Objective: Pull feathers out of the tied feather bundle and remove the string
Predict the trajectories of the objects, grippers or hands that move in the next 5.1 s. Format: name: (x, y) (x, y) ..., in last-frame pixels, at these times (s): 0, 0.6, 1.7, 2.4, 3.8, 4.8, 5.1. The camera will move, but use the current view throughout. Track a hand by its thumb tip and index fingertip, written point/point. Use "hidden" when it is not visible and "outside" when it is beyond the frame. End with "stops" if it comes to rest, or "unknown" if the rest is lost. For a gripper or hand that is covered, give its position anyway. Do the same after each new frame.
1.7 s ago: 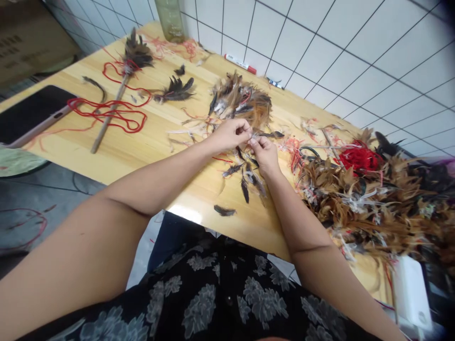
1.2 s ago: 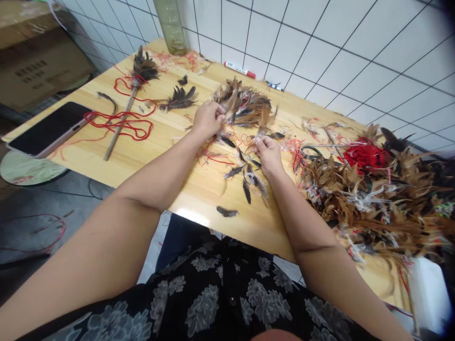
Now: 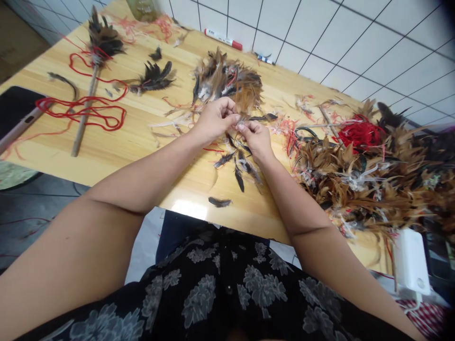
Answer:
small bunch of brown feathers: (245, 102) (241, 107) (244, 104) (251, 101) (246, 107) (257, 104) (257, 104)
left hand: (242, 120)/(233, 113) (247, 123)/(236, 122) (242, 124)/(239, 123) (206, 101)/(207, 100) (244, 133)/(244, 123) (213, 107)/(207, 97) (206, 100)/(197, 103)
right hand: (230, 121)/(238, 132) (231, 125)/(238, 132) (234, 126)/(241, 132) (238, 116)/(244, 127) (242, 119)/(243, 127) (243, 113)/(248, 126) (245, 112)/(247, 126)

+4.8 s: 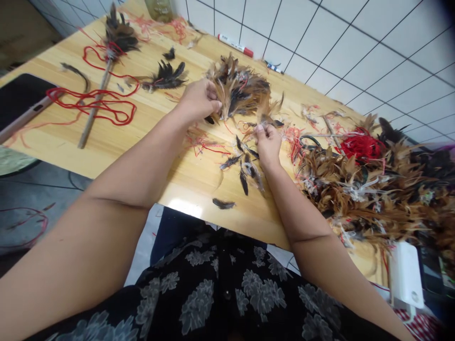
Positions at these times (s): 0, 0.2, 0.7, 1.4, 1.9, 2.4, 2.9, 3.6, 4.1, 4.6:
small bunch of brown feathers: (264, 110) (265, 110) (263, 109) (252, 111) (253, 113) (259, 111) stops
left hand: (221, 110)/(217, 100) (215, 102)/(207, 104) (221, 106)/(220, 108) (250, 129)/(241, 125) (246, 124)/(239, 117) (225, 116)/(218, 112) (219, 115)/(216, 110) (249, 133)/(243, 128) (248, 132)/(244, 132) (244, 116)/(235, 116)
right hand: (250, 118)/(254, 131) (253, 117)/(253, 130) (254, 119)/(250, 130) (240, 121)/(244, 134) (239, 126)/(244, 136) (248, 119)/(249, 132) (245, 119)/(248, 132) unknown

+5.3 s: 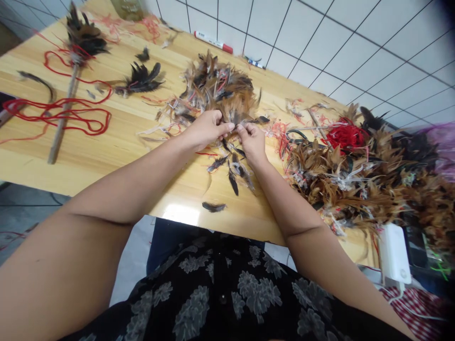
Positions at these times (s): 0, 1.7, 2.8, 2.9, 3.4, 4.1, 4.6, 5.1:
small bunch of brown feathers: (241, 107) (233, 99) (254, 106) (252, 106) (249, 105) (249, 107) (243, 107) (253, 106)
left hand: (235, 128)/(228, 128) (238, 118)/(227, 115) (245, 127)/(232, 125) (245, 134)/(234, 130) (236, 121)/(229, 119) (236, 130)/(232, 129) (235, 116)/(227, 117) (219, 89)/(209, 94)
right hand: (231, 120)/(235, 134) (223, 126)/(227, 129) (233, 111)/(240, 123) (232, 110)/(239, 123) (233, 111)/(243, 126) (230, 111)/(242, 126) (224, 117)/(237, 128) (233, 112)/(244, 124)

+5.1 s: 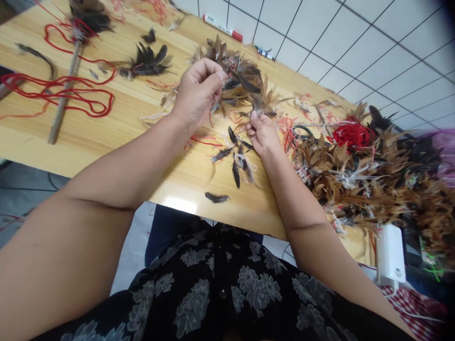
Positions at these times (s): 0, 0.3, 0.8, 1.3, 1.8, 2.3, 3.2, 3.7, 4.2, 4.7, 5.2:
small bunch of brown feathers: (261, 98) (265, 98) (251, 97) (245, 94) (237, 87) (233, 87) (261, 94) (262, 94) (264, 94) (265, 97) (274, 101)
long dark feather: (244, 82) (232, 93) hidden hidden hidden hidden hidden hidden hidden hidden hidden
left hand: (228, 77)/(218, 82) (226, 92)/(218, 89) (246, 120)/(238, 117) (252, 119)/(233, 118) (249, 104)/(238, 108) (247, 108)/(233, 110) (251, 111)/(239, 110) (250, 118)/(240, 118) (241, 117)/(239, 117) (247, 114)/(237, 115) (240, 119)/(236, 118)
right hand: (240, 103)/(251, 116) (244, 99)/(255, 114) (230, 106)/(241, 121) (221, 118)/(236, 127) (226, 109)/(236, 121) (232, 106)/(238, 119) (240, 101)/(245, 115) (237, 99)/(241, 113) (240, 97)/(244, 112) (244, 95)/(246, 111) (248, 96)/(252, 109)

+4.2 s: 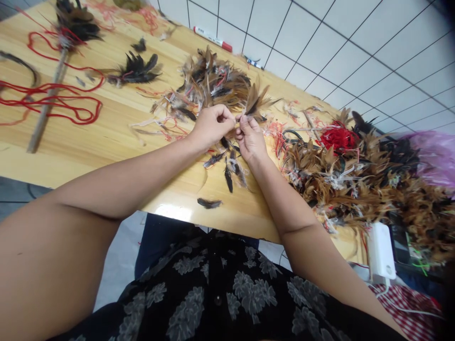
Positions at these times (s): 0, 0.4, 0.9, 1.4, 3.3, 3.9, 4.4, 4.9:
small bunch of brown feathers: (253, 100) (255, 103) (264, 107) (264, 104) (252, 101) (248, 101) (242, 100) (238, 103)
right hand: (231, 103)/(235, 118) (235, 102)/(237, 117) (239, 102)/(243, 114) (240, 105)/(247, 116) (238, 101)/(238, 117) (234, 105)/(236, 122) (228, 113)/(232, 125) (220, 118)/(231, 131)

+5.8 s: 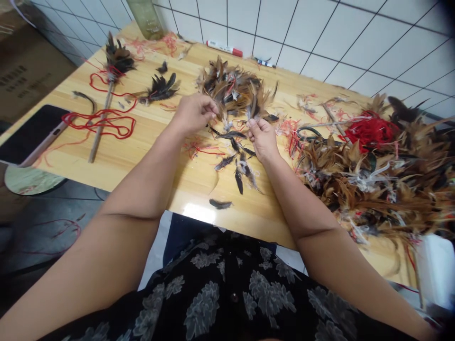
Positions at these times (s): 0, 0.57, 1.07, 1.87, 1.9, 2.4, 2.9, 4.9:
small bunch of brown feathers: (257, 103) (255, 104) (252, 105) (246, 108) (246, 107) (261, 102) (257, 104) (249, 105)
left hand: (213, 115)/(215, 116) (223, 125)/(222, 124) (229, 124)/(232, 126) (234, 124)/(235, 124) (233, 122)/(235, 122) (214, 112)/(214, 115) (205, 126)/(206, 125) (246, 122)/(234, 116)

